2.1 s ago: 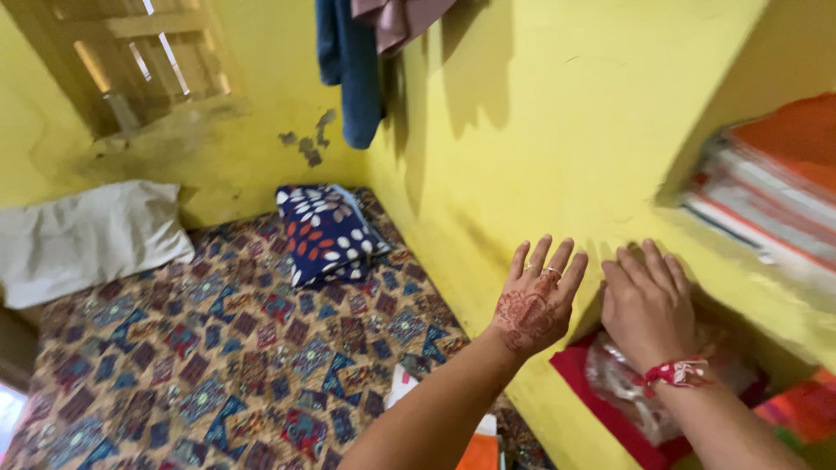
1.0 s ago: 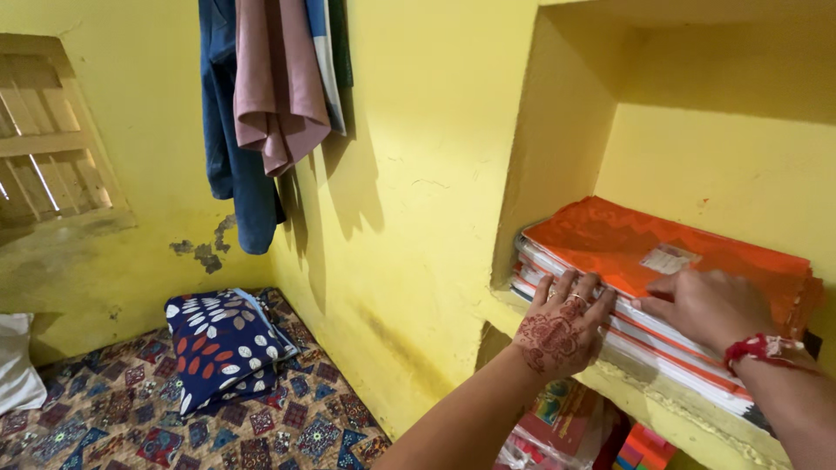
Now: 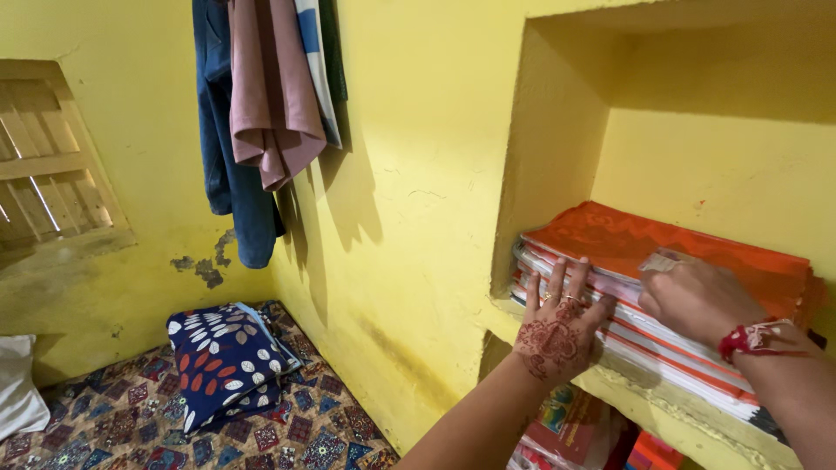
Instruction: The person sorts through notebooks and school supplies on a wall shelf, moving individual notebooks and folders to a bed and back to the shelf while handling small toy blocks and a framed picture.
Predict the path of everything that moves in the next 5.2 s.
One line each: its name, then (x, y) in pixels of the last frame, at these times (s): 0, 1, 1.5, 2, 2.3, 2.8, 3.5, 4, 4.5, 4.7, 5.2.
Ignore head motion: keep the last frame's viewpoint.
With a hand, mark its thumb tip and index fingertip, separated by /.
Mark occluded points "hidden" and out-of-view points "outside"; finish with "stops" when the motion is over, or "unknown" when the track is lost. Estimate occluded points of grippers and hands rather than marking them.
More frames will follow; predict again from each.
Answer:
orange notebook with white label: (664, 257) (650, 268) (654, 263) (658, 255) (658, 256) (671, 258) (665, 254) (665, 259) (659, 273) (665, 271) (663, 287)
left hand: (593, 341)/(612, 300) (587, 325)/(595, 297) (587, 298)/(592, 284) (579, 287)/(590, 281) (577, 288)/(589, 282) (588, 285)/(585, 258) (617, 289)/(648, 245) (621, 293)/(630, 257) (627, 325)/(632, 288) (608, 341)/(607, 283) (594, 312)/(610, 285)
right hand: (643, 295)/(662, 306) (634, 326)/(656, 319) (633, 311)/(651, 315) (640, 297)/(661, 294) (640, 302)/(653, 300) (656, 316)/(668, 312) (650, 308)/(668, 303) (644, 304)/(650, 305) (663, 325)/(687, 335) (652, 309)/(663, 313) (649, 333)/(651, 294)

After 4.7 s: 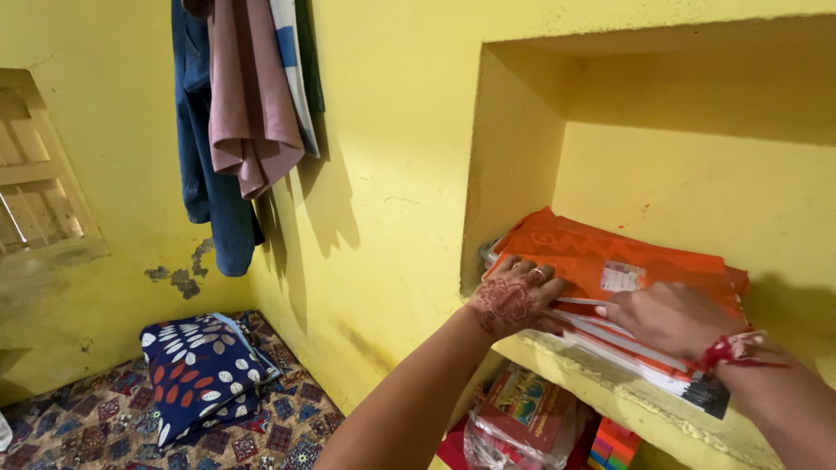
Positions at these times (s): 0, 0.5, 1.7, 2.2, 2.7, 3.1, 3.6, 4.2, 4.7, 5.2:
orange notebook with white label: (614, 270) (609, 284) (588, 310) (563, 337) (362, 391) (245, 435) outside outside outside outside
left hand: (563, 336)/(562, 282) (552, 309)/(566, 285) (527, 330)/(555, 302) (498, 336)/(521, 299) (340, 336)/(359, 295) (257, 407)/(266, 377) outside/(246, 468) outside outside outside
right hand: (603, 306)/(614, 309) (601, 328)/(603, 292) (642, 348)/(611, 308) (636, 358)/(606, 312) (512, 351)/(461, 282) (393, 397)/(362, 369) (341, 465)/(315, 449) outside outside outside

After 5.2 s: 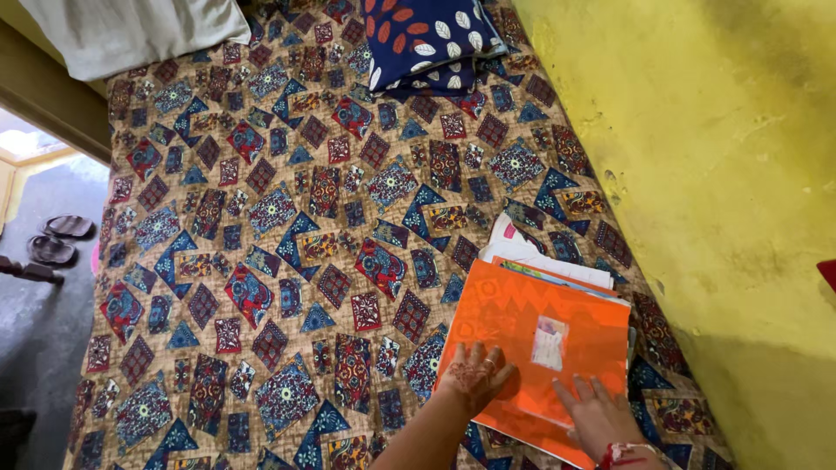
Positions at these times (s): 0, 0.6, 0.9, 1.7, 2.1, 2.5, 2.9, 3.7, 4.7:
orange notebook with white label: (536, 356) (553, 395) stops
left hand: (489, 391)/(511, 364) (625, 362)/(655, 318) (830, 369)/outside unknown
right hand: (573, 436)/(559, 385) (677, 363)/(673, 325) outside unknown

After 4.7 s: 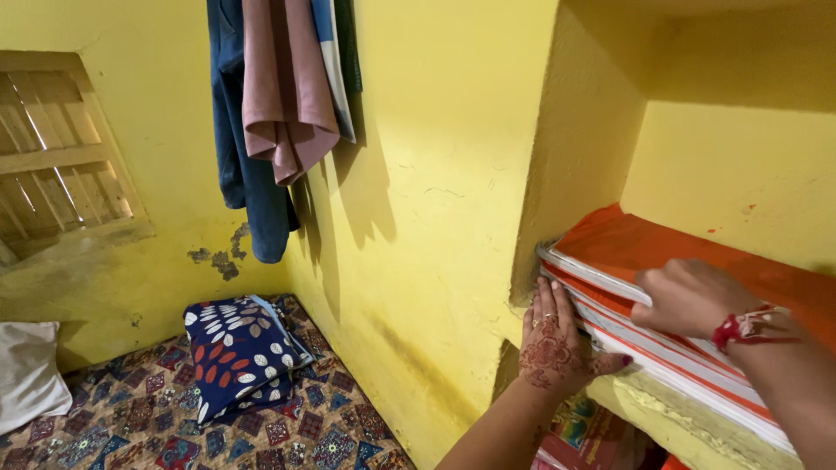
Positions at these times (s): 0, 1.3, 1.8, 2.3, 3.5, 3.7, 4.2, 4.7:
orange notebook bundle with torn label: (692, 274) (695, 278) (694, 278) (689, 276) (718, 297) (724, 308) (735, 330) (743, 335)
left hand: (629, 363)/(551, 281) (628, 327)/(624, 262) (647, 321)/(624, 301) (642, 319)/(619, 291) (647, 328)/(622, 298) (657, 343)/(626, 307) (638, 362)/(642, 338) (643, 370)/(657, 349)
right hand: (648, 306)/(674, 316) (669, 333)/(663, 296) (683, 334)/(672, 301) (733, 355)/(711, 300) (737, 359)/(744, 344) (741, 376)/(751, 362) (716, 420)/(732, 408) (767, 400)/(736, 409)

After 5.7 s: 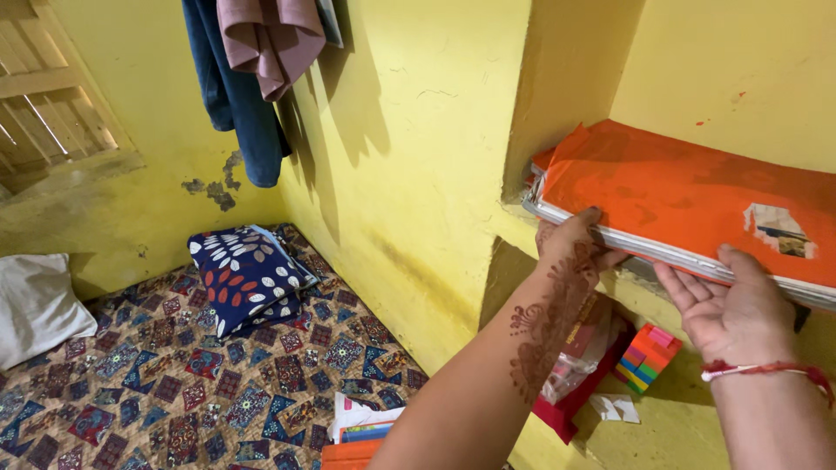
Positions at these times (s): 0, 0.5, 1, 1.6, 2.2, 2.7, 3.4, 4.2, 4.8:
orange notebook bundle with torn label: (692, 202) (672, 221) (623, 271) (427, 346) (302, 395) (282, 424) outside outside (306, 399)
left hand: (595, 209)/(578, 203) (576, 231)/(558, 222) (523, 275)/(514, 270) (351, 350)/(356, 347) (246, 427)/(245, 436) (239, 455)/(253, 453) outside outside (288, 377)/(260, 356)
right hand: (728, 249)/(718, 249) (718, 270)/(708, 268) (677, 330)/(676, 313) (484, 384)/(488, 359) (379, 391)/(380, 388) (346, 414)/(348, 415) (334, 463)/(336, 457) (332, 450)/(345, 431) (333, 341)/(337, 321)

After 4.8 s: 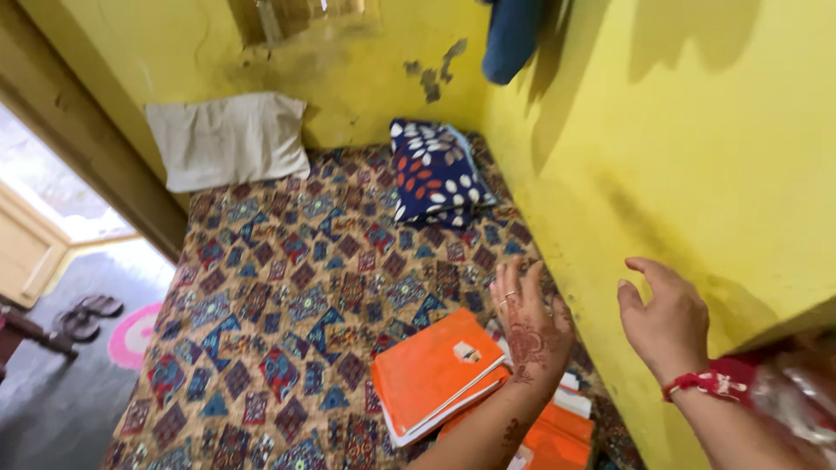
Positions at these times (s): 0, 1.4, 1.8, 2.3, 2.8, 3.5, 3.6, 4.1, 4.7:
left hand: (554, 300)/(537, 265) outside outside outside outside outside outside outside outside
right hand: (625, 285)/(633, 263) outside outside outside outside outside outside outside outside

